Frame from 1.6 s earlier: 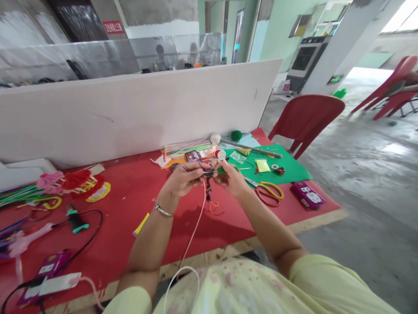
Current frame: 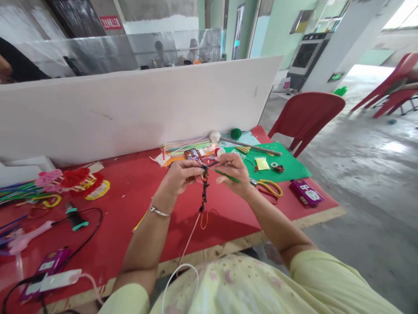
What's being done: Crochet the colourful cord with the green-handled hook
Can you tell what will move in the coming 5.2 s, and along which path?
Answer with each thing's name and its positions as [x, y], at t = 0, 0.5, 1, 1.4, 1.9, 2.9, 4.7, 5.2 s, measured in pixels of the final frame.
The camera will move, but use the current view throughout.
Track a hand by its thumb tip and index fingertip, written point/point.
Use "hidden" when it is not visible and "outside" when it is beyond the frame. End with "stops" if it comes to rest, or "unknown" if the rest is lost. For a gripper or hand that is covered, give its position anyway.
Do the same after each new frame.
green-handled crochet hook: [229, 177] [238, 178] [244, 176] [245, 174] [242, 177] hidden [228, 172] [219, 169]
colourful crocheted cord: [204, 188] [206, 189] [211, 187] [211, 181] [206, 188] [204, 176] [203, 180] [200, 165]
left hand: [205, 170]/[203, 168] [204, 175]/[203, 171] [208, 176]/[207, 175] [208, 170]/[210, 165] [205, 173]/[207, 167] [202, 168]/[200, 154] [206, 163]/[200, 148] [198, 160]/[188, 145]
right hand: [216, 183]/[211, 170] [220, 179]/[215, 174] [226, 179]/[220, 176] [226, 174]/[221, 174] [223, 177]/[220, 175] unknown

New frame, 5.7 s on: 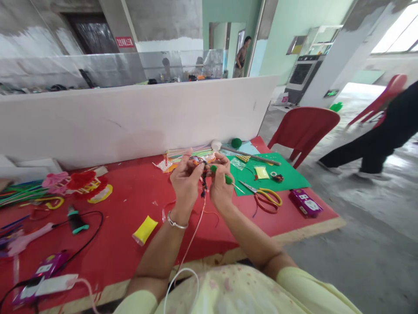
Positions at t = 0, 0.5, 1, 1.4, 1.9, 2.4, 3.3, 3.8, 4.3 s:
green-handled crochet hook: [221, 174] [227, 177] [232, 179] [226, 184] [225, 184] [233, 181] [228, 175] [221, 165] [233, 169]
colourful crocheted cord: [204, 179] [205, 184] [204, 182] [214, 186] [212, 185] [203, 182] [211, 174] [211, 189] [204, 179]
left hand: [203, 164]/[192, 149] [200, 167]/[199, 155] [201, 170]/[203, 157] [211, 170]/[210, 156] [210, 172]/[209, 159] [202, 172]/[206, 160] [214, 166]/[206, 153] [203, 170]/[203, 159] [205, 167]/[200, 157]
right hand: [218, 165]/[207, 167] [219, 181]/[211, 169] [219, 179]/[214, 172] [214, 180]/[215, 170] [210, 182]/[212, 170] [218, 186]/[216, 175] [224, 165]/[216, 164] [219, 154]/[212, 165] [216, 166]/[214, 171]

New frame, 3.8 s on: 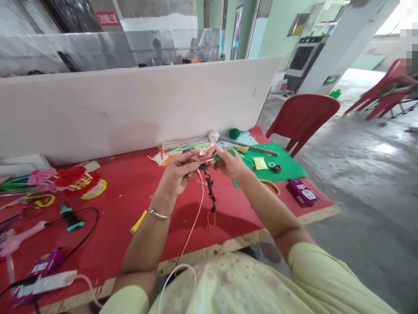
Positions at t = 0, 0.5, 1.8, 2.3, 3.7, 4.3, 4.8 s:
green-handled crochet hook: [219, 158] [233, 163] [232, 158] [227, 175] [228, 168] [232, 164] [225, 165]
colourful crocheted cord: [209, 184] [202, 174] [210, 185] [213, 171] [213, 171] [206, 185] [207, 184]
left hand: [201, 165]/[200, 152] [202, 161]/[197, 149] [206, 174]/[210, 163] [210, 164]/[205, 149] [210, 166]/[207, 149] [202, 166]/[207, 155] [203, 163]/[204, 152]
right hand: [217, 147]/[210, 158] [215, 160]/[213, 165] [219, 159]/[216, 169] [217, 164]/[212, 164] [220, 160]/[211, 162] [223, 166]/[213, 161] [221, 160]/[207, 159]

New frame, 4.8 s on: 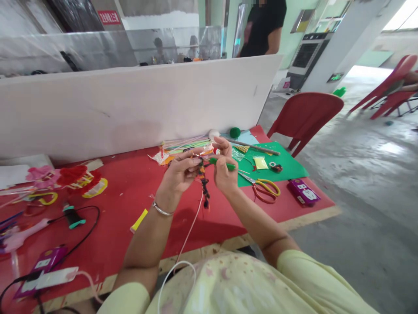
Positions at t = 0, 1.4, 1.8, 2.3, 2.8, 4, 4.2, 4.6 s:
green-handled crochet hook: [223, 164] [218, 158] [233, 155] [238, 157] [227, 180] [221, 168] [228, 171] [225, 172]
colourful crocheted cord: [204, 183] [210, 174] [209, 183] [210, 184] [211, 167] [205, 186] [210, 181] [208, 175]
left hand: [200, 162]/[201, 151] [207, 166]/[207, 157] [205, 173]/[208, 164] [207, 172]/[210, 166] [209, 171]/[211, 162] [208, 174]/[213, 163] [206, 167]/[207, 152] [208, 170]/[211, 157]
right hand: [219, 159]/[204, 158] [221, 147]/[206, 149] [215, 166]/[216, 168] [218, 164]/[220, 169] [213, 180]/[213, 172] [218, 158]/[206, 155] [222, 159]/[213, 162] [218, 167]/[209, 165]

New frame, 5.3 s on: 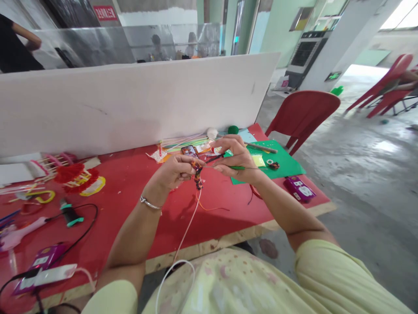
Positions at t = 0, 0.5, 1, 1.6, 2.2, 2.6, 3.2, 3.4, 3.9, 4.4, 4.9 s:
green-handled crochet hook: [234, 167] [224, 163] [222, 170] [221, 168] [225, 175] [221, 176] [233, 171] [229, 156] [223, 166] [223, 159] [226, 151]
colourful crocheted cord: [198, 175] [211, 178] [206, 176] [199, 176] [198, 178] [203, 181] [193, 179] [199, 178] [207, 169] [208, 172] [205, 172]
left hand: [195, 173]/[205, 165] [204, 165]/[207, 147] [208, 165]/[208, 153] [198, 162]/[199, 154] [199, 164]/[203, 157] [202, 164]/[205, 155] [195, 169]/[200, 165] [202, 167]/[205, 159] [207, 162]/[204, 149] [206, 161]/[204, 155] [203, 167]/[205, 158]
right hand: [213, 170]/[211, 168] [219, 150]/[211, 150] [217, 161]/[207, 162] [215, 161]/[205, 164] [212, 174]/[208, 165] [206, 175]/[206, 164] [215, 172]/[211, 169] [217, 153]/[211, 160] [217, 157]/[210, 161] [218, 151]/[204, 151] [215, 147]/[214, 158]

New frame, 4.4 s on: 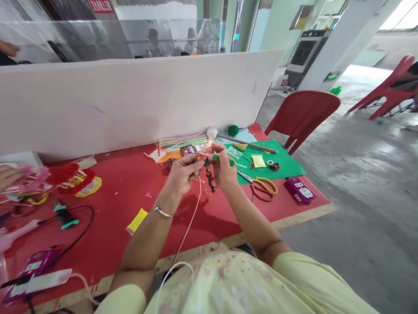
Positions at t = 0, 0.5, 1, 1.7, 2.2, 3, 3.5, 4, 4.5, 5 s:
green-handled crochet hook: [224, 160] [228, 153] [232, 154] [220, 179] [228, 165] [225, 166] [225, 171] stops
colourful crocheted cord: [209, 174] [206, 174] [206, 182] [208, 171] [201, 183] [213, 180] [207, 184] [210, 185] [207, 180] [207, 170]
left hand: [207, 164]/[205, 157] [204, 169]/[206, 160] [206, 171]/[207, 165] [205, 170]/[207, 162] [201, 175]/[207, 170] [209, 172]/[210, 160] [209, 171]/[209, 172] [208, 172]/[208, 161] [207, 169]/[206, 155] [207, 169]/[206, 158]
right hand: [220, 153]/[205, 153] [216, 149]/[215, 160] [215, 160]/[218, 167] [208, 179]/[208, 170] [213, 166]/[213, 175] [216, 158]/[206, 160] [214, 166]/[206, 172] [215, 161]/[208, 166] [215, 161]/[208, 172] [220, 163]/[206, 167]

